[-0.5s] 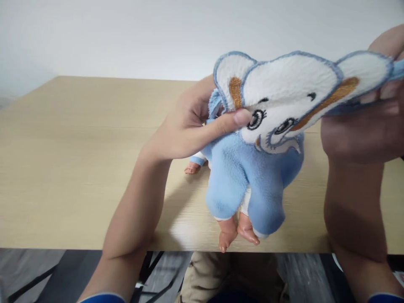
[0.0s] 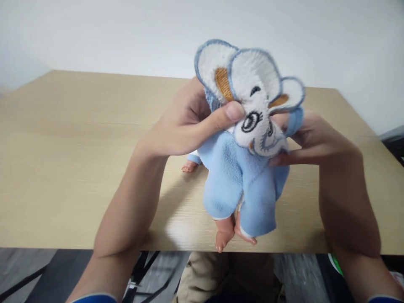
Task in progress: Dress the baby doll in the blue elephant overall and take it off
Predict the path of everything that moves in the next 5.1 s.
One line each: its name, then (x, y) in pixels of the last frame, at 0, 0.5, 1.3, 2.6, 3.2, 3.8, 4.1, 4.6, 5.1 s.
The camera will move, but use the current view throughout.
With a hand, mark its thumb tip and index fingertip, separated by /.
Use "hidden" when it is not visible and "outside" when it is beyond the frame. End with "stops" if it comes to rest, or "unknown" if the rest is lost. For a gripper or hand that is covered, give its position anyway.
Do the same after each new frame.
blue elephant overall: (247, 147) (235, 156) (257, 162) (253, 208) (239, 183) (239, 212) (232, 205) (230, 198) (231, 175)
left hand: (240, 107)/(245, 111) (243, 128)/(244, 130) unknown
right hand: (268, 166)/(265, 152) (252, 183)/(249, 168) (271, 168)/(265, 151) unknown

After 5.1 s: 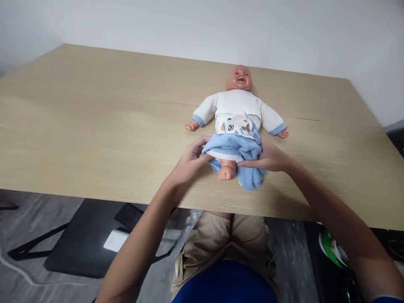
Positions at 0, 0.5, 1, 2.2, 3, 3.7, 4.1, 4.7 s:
blue elephant overall: (235, 147) (239, 153) (245, 158) (252, 160) (250, 152) (254, 156) (253, 176) (247, 179)
left hand: (219, 151)/(216, 147) (225, 146)/(225, 131) (255, 158)/(251, 152) (240, 169)/(250, 162) (239, 172)/(247, 166) (255, 160)/(255, 155) (252, 170)/(258, 165) (240, 176)/(253, 156)
right hand: (238, 164)/(236, 144) (253, 158)/(245, 141) (258, 172)/(254, 163) unknown

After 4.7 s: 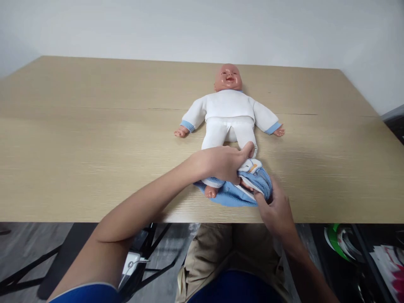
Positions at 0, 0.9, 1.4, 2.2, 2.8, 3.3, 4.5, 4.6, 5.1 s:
baby doll in white outfit: (230, 117) (227, 117) (227, 117) (227, 117) (227, 117) (227, 117) (231, 132) stops
blue elephant overall: (245, 184) (242, 163) (236, 164) (232, 161) (228, 145) (231, 144) (230, 152) (230, 152) (231, 146)
left hand: (237, 182)/(249, 159) (238, 168)/(237, 156) (217, 168)/(216, 158) (206, 148)/(209, 150) (207, 117)/(203, 122) (217, 110)/(208, 120) (205, 132)/(202, 133) (204, 140)/(203, 136) (207, 129)/(203, 132)
right hand: (255, 191)/(256, 179) (258, 169)/(258, 162) (253, 149)/(255, 149) (250, 135)/(245, 138) (252, 119)/(252, 128) (249, 117)/(251, 122) (254, 141)/(251, 134) (253, 150)/(250, 137) (258, 132)/(265, 138)

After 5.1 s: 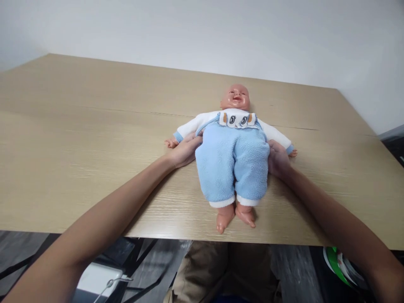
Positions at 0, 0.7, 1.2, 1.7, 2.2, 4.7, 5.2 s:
blue elephant overall: (233, 157) (232, 163) (230, 161) (229, 164) (231, 164) (230, 159) (231, 160)
left hand: (210, 137)/(205, 140) (205, 130)/(201, 135) (198, 123)/(197, 124) (199, 129)/(199, 127) (204, 140)/(202, 136) unknown
right hand: (261, 144)/(268, 150) (264, 141)/(259, 135) (251, 101)/(253, 110) (200, 125)/(197, 126) (207, 110)/(203, 100) (217, 110)/(226, 111) (228, 121)/(238, 124)

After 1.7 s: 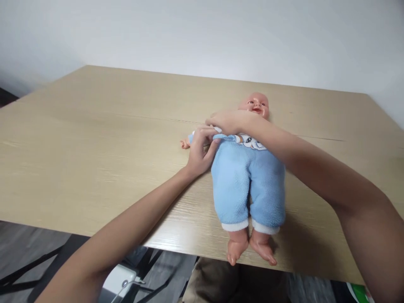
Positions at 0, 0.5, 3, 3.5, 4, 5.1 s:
left hand: (219, 140)/(219, 137) (224, 150)/(221, 146) unknown
right hand: (218, 133)/(214, 134) (228, 120)/(224, 110) (240, 122)/(246, 120) (248, 130)/(257, 133) (249, 130)/(258, 133) (307, 144)/(316, 131)

